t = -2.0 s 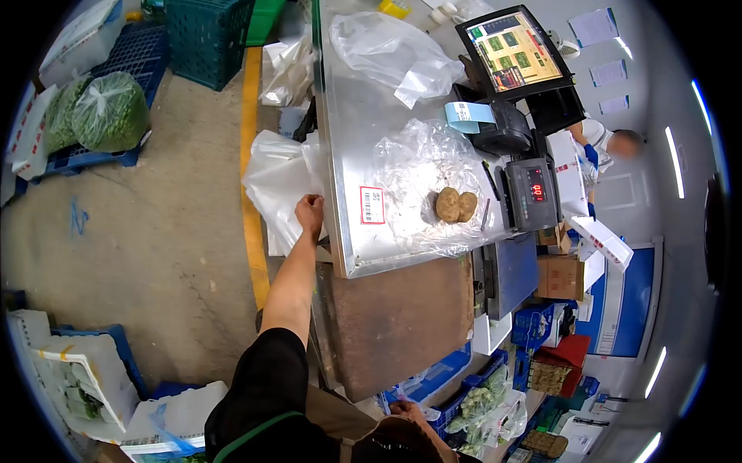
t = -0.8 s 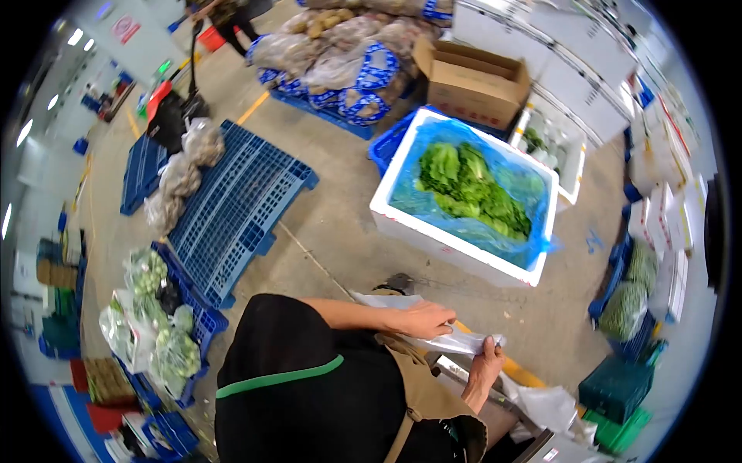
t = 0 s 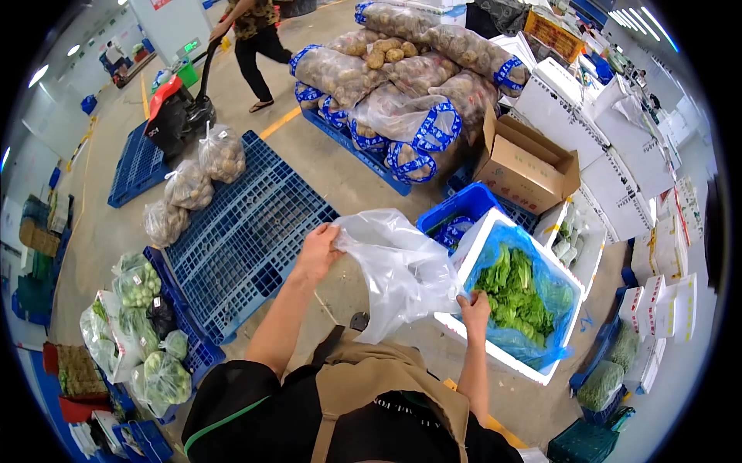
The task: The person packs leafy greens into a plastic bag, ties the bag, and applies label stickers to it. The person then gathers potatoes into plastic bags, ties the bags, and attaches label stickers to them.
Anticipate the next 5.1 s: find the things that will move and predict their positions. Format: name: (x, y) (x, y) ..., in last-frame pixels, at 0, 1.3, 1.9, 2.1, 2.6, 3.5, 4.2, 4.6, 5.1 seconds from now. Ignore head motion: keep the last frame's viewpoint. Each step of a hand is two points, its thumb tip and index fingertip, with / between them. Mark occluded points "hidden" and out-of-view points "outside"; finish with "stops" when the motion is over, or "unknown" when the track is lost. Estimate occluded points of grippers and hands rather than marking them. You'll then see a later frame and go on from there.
translucent plastic bag: (397, 272) (367, 96) (380, 67) (380, 72) (379, 71) (367, 56) (364, 54) (357, 56) (332, 84)
plump oval potato: (394, 56) (394, 56) (394, 56) (394, 54) (390, 54) (369, 66) hidden hidden hidden
rough oblong potato: (376, 58) (376, 58) (376, 58) (376, 58) (376, 58) (373, 57) (365, 59) (356, 60) hidden
long pale potato: (388, 44) (388, 44) (388, 44) (388, 44) (388, 44) (388, 44) (384, 43) (374, 48) (362, 80)
left hand: (339, 227)/(346, 228) (350, 110)/(334, 100) (358, 68)/(356, 74) (362, 73)/(359, 80) (363, 70)/(364, 78) (357, 53)/(360, 58) (346, 54)/(350, 57) (336, 59)/(343, 61) (319, 58)/(327, 56)
right hand: (463, 296)/(472, 294) (374, 79)/(375, 82) (393, 46)/(400, 48) (386, 48)/(402, 46) (386, 44)/(394, 48) (367, 53)/(382, 48) (379, 47)/(376, 38) (370, 46)/(368, 40) (353, 100)/(346, 106)

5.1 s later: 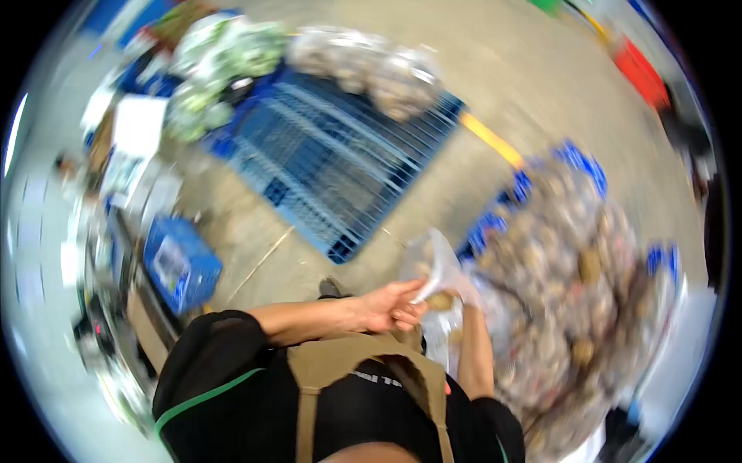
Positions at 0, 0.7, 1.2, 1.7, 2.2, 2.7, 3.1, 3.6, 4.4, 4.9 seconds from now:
translucent plastic bag: (431, 278) (200, 298) (133, 324) (111, 338) (111, 348) (120, 338) (121, 336) (115, 339) (118, 334) (115, 340)
rough oblong potato: hidden hidden (136, 343) (119, 347) (118, 358) (121, 338) stops
long pale potato: (444, 328) (195, 301) (130, 323) (111, 330) (111, 343) (111, 335) (111, 335) (114, 336) (134, 327) (141, 327)
left hand: (422, 279)/(428, 296) (141, 307)/(153, 302) (119, 362)/(124, 355) (111, 378)/(113, 372) (115, 369)/(115, 366) (117, 347)/(123, 347) (115, 345)/(121, 346) (115, 348)/(120, 347) (110, 351)/(109, 347) (115, 356)/(115, 351)
right hand: (435, 299)/(440, 281) (244, 273)/(250, 259) (139, 290)/(141, 289) (103, 315)/(104, 313) (110, 328)/(110, 327) (121, 319)/(122, 319) (122, 323)/(122, 323) (111, 333)/(110, 335) (125, 324)/(125, 324) (143, 335)/(137, 339)

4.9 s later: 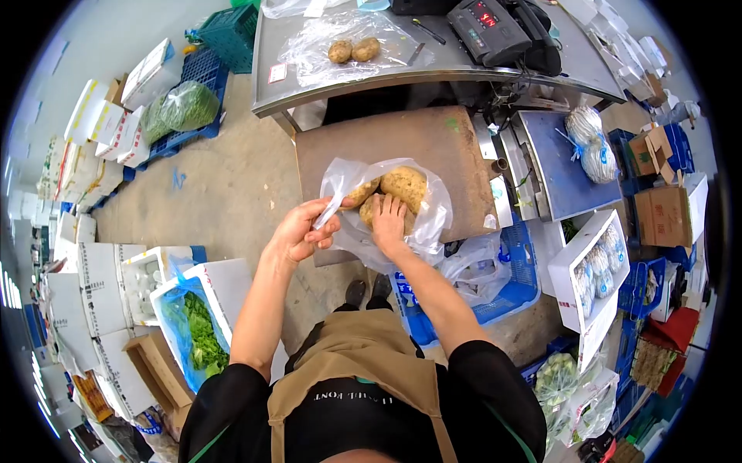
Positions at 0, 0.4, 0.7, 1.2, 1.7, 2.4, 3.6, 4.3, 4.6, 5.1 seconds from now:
translucent plastic bag: (385, 211) (384, 211) (386, 201) (388, 196) stops
plump oval potato: (383, 213) (384, 219) (396, 272) (355, 448) outside outside outside outside outside hidden
left hand: (326, 205)/(347, 203) (322, 198)/(341, 198) (325, 192)/(333, 190) (410, 419)/(426, 408) outside outside outside outside outside outside
right hand: (377, 223)/(379, 194) (375, 219)/(400, 197) (424, 301)/(419, 264) outside/(363, 462) outside outside outside outside outside outside

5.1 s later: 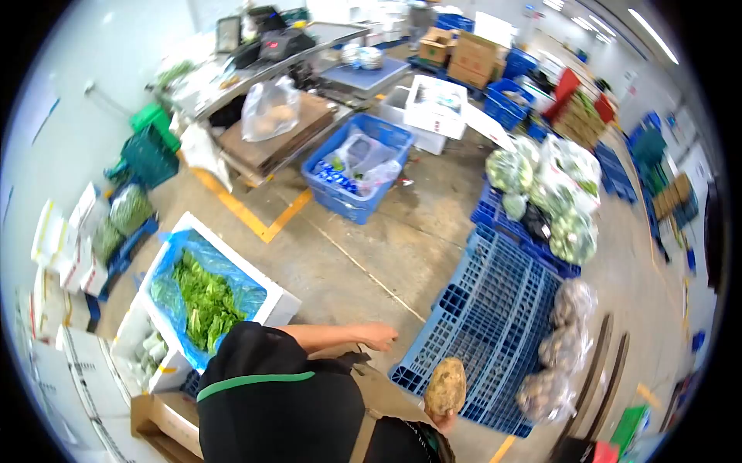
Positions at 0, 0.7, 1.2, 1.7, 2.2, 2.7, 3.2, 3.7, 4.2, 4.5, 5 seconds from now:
translucent plastic bag: (270, 110) (270, 110) (270, 110) (277, 126) (264, 97) (265, 94) (265, 94) (265, 94) (267, 91) (259, 73) (258, 80)
rough oblong potato: hidden (255, 95) hidden hidden hidden hidden hidden hidden hidden (250, 68) (251, 75)
long pale potato: hidden (279, 110) (279, 110) (279, 110) (279, 110) (279, 110) (279, 110) (279, 110) (279, 110) (272, 88) (260, 70)
smooth oval potato: (445, 388) (339, 137) (269, 95) (281, 125) (268, 91) (268, 91) (268, 91) (268, 91) (268, 91) (258, 68) (262, 119)
left hand: (391, 352)/(396, 342) (298, 235)/(296, 233) (251, 190)/(249, 193) (231, 157)/(230, 161) (244, 110)/(244, 115) (264, 94)/(266, 96) (276, 94)/(276, 100) (278, 90)/(276, 95) (255, 84)/(258, 84) (228, 70)/(230, 72) (243, 79)/(244, 81)
right hand: (450, 412)/(454, 394) (352, 137)/(350, 132) (270, 88)/(273, 88) (282, 126)/(288, 128) (272, 102)/(273, 101) (289, 94)/(290, 88) (286, 100)/(287, 92) (287, 101)/(287, 90) (287, 88)/(288, 89) (289, 66)/(288, 65) (266, 122)/(264, 114)

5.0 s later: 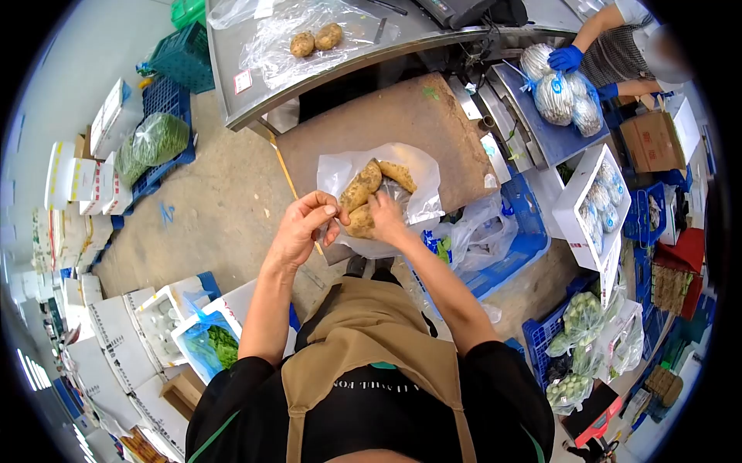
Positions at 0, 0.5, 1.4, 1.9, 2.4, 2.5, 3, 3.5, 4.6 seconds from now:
smooth oval potato: (362, 220) (365, 212) outside outside outside outside outside outside outside
left hand: (332, 207)/(334, 210) (330, 218)/(333, 198) outside outside outside outside outside outside outside
right hand: (367, 228)/(370, 199) (368, 245)/(373, 234) outside outside outside outside outside outside outside

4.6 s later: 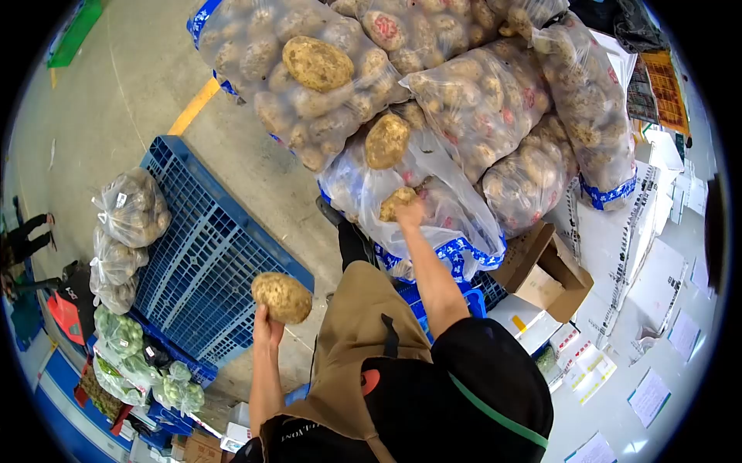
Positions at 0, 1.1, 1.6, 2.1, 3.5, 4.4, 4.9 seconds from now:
stubby brown potato: (282, 297) (277, 408) (371, 447) outside outside outside outside
large mottled potato: (397, 204) hidden (290, 433) outside outside outside outside
left hand: (264, 304)/(272, 283) (271, 435)/(269, 414) (378, 462)/(372, 455) outside outside outside outside
right hand: (390, 201)/(401, 201) (248, 286)/(253, 243) (272, 444)/(272, 424) outside outside outside outside

